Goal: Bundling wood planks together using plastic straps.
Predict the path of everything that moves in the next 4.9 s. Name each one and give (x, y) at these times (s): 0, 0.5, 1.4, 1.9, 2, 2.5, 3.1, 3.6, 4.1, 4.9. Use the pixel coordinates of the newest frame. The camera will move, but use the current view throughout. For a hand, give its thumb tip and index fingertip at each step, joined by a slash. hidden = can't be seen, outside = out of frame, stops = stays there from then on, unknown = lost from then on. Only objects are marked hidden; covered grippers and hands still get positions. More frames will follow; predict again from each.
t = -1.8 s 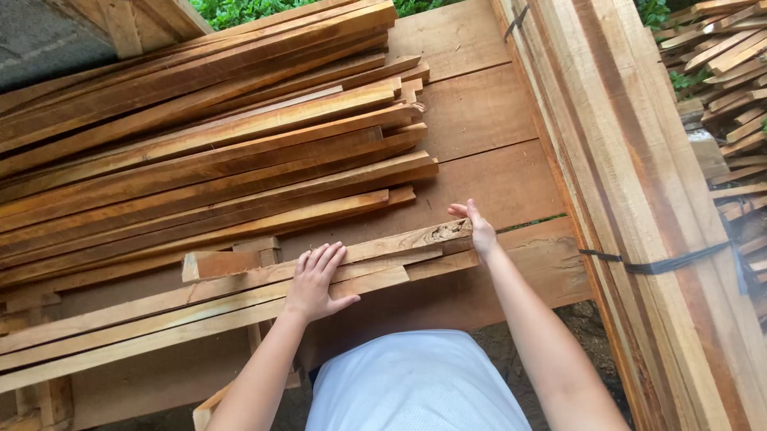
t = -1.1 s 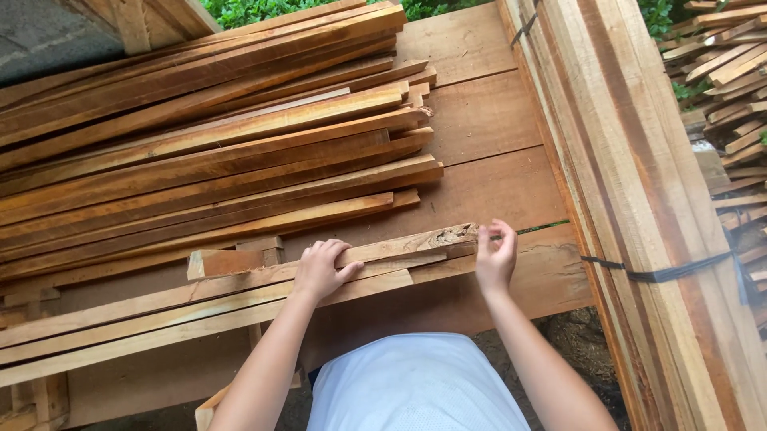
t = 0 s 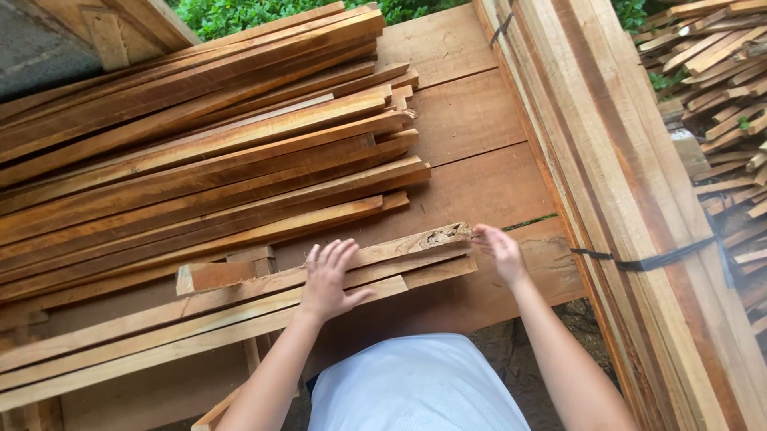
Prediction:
bundle of pale wood planks: (186, 320) (185, 323) (194, 319) (191, 317) (188, 318) (190, 320) (179, 329) (135, 342) (147, 339) (124, 348)
left hand: (373, 292)/(360, 247) (375, 298)/(370, 278) (442, 281)/(440, 255) (371, 262)/(355, 246) (370, 262)/(355, 247) (376, 275)/(352, 241) (349, 287)/(333, 242) (247, 327)/(230, 279) (233, 338)/(212, 302) (152, 375)/(119, 337)
right hand: (489, 229)/(478, 225) (467, 208)/(445, 212) (468, 208)/(455, 206) (458, 209)/(443, 208) (466, 202)/(450, 205) (475, 195)/(450, 211) (402, 239)/(407, 219) (282, 339)/(274, 280) (305, 324)/(285, 279) (141, 357)/(149, 312)

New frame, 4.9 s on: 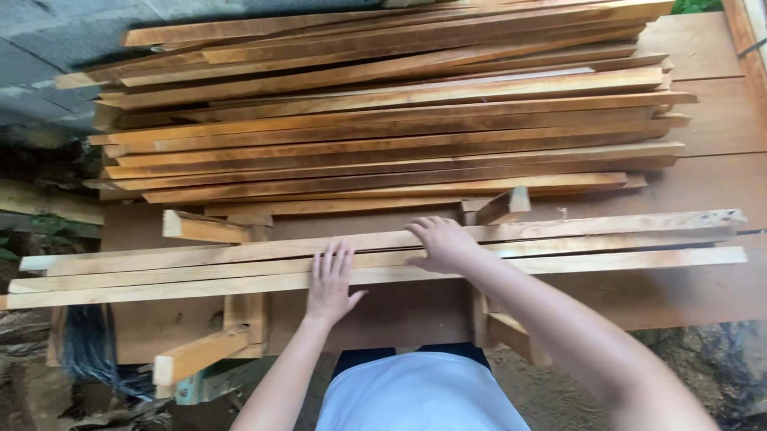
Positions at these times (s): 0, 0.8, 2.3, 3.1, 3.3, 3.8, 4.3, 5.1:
bundle of pale wood planks: (366, 259) (359, 266) (349, 259) (338, 261) (346, 261) (320, 258) (297, 258) (306, 261)
left hand: (364, 294)/(351, 249) (329, 294)/(327, 244) (356, 306)/(342, 288) (328, 260)/(339, 268) (325, 264)/(337, 271) (334, 293)/(333, 298) (148, 289)/(174, 277) (155, 272)/(184, 267)
right hand: (407, 266)/(408, 228) (376, 295)/(362, 243) (354, 267)/(365, 227) (360, 252)/(374, 245) (355, 255)/(369, 251) (332, 250)/(327, 230) (152, 280)/(170, 245) (135, 263)/(183, 252)

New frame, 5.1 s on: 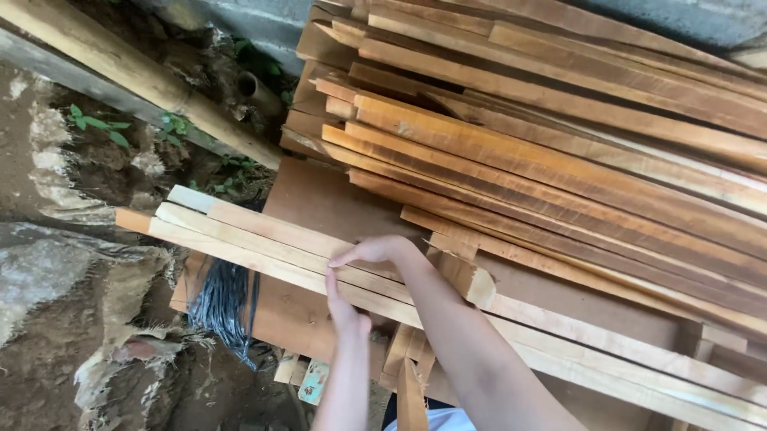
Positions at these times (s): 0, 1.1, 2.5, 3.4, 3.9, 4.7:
bundle of pale wood planks: (515, 341) (566, 376) (600, 375) (587, 370) (574, 366) (573, 367)
left hand: (325, 269)/(341, 264) (543, 410)/(532, 360) (706, 393)/(630, 362) (552, 390)/(584, 338) (549, 395)/(585, 342) (555, 390)/(590, 344)
right hand: (327, 267)/(351, 251) (509, 376)/(529, 322) (725, 411)/(678, 387) (626, 358)/(648, 331) (580, 416)/(615, 356) (576, 404)/(625, 352)

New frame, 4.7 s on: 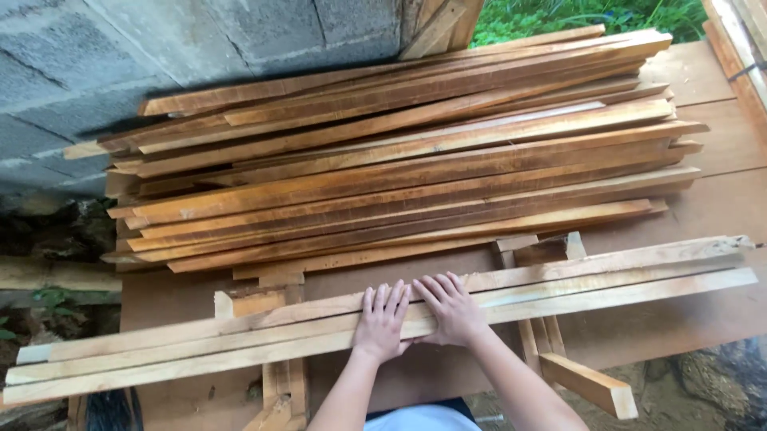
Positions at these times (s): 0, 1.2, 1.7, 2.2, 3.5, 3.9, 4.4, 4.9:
left hand: (413, 337)/(405, 287) (406, 342)/(402, 283) (408, 340)/(403, 283) (409, 340)/(403, 282) (411, 334)/(401, 288) (411, 340)/(405, 290) (391, 356)/(378, 319) (386, 360)/(366, 316)
right hand: (413, 338)/(417, 279) (428, 339)/(413, 282) (420, 290)/(426, 281) (394, 267)/(427, 286) (460, 346)/(463, 347) (485, 287)/(478, 301) (483, 317)/(482, 327) (445, 344)/(446, 341)

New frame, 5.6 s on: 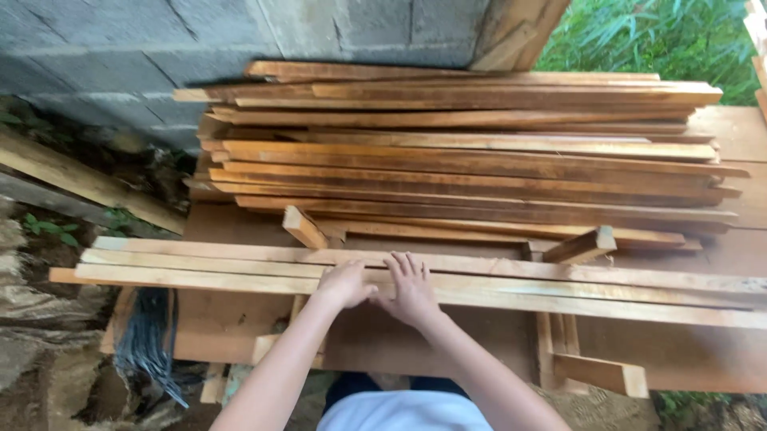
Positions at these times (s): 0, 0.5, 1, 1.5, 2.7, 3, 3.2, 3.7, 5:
bundle of pale wood planks: (419, 278) (420, 276) (420, 280) (388, 269) (379, 275) stops
black plastic strap: hidden hidden hidden hidden (201, 324) (207, 314) (248, 248) (256, 257) (257, 266)
left hand: (370, 289)/(362, 263) (292, 300)/(284, 246) (275, 285)/(284, 246) (277, 308)/(265, 278) (210, 329)/(216, 325) (253, 342)/(253, 337) (252, 322)/(258, 323) (248, 303)/(270, 289) (249, 253)/(249, 239)
right hand: (378, 299)/(387, 262) (344, 299)/(349, 245) (342, 301)/(352, 249) (269, 285)/(268, 278) (193, 317)/(218, 309) (195, 315)/(199, 319) (227, 241)/(229, 236) (248, 246)/(278, 246) (284, 252)/(289, 254)

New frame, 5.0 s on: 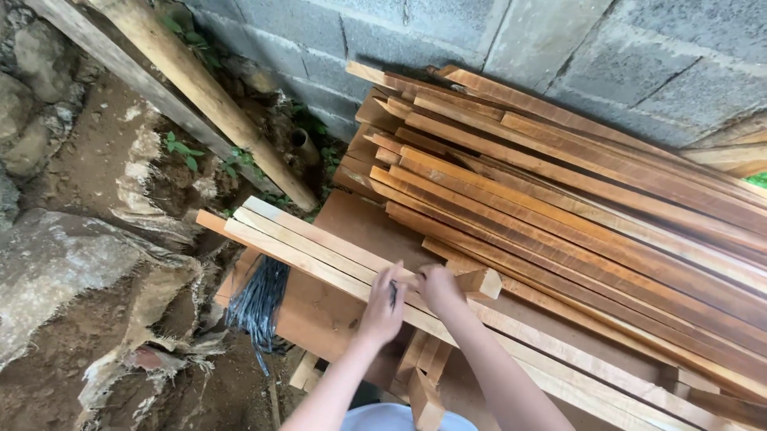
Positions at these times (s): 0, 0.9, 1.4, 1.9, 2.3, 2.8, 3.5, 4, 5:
black plastic strap: (394, 291) (397, 259) (381, 261) (403, 250) (401, 287) (395, 290) (398, 280) stops
left hand: (405, 283)/(405, 266) (387, 275)/(391, 256) (388, 263)/(407, 274) (361, 298)/(372, 314) (417, 283)/(410, 286) (413, 260)/(405, 263) (403, 266)/(403, 261) (393, 280)/(394, 279) (401, 272)/(398, 273)
right hand: (417, 281)/(419, 285) (401, 258)/(404, 260) (414, 257)/(414, 245) (407, 261)/(403, 261) (405, 272)/(403, 272) (403, 284)/(405, 284) (408, 263)/(409, 272) (407, 257)/(411, 270) (406, 269)/(404, 264)

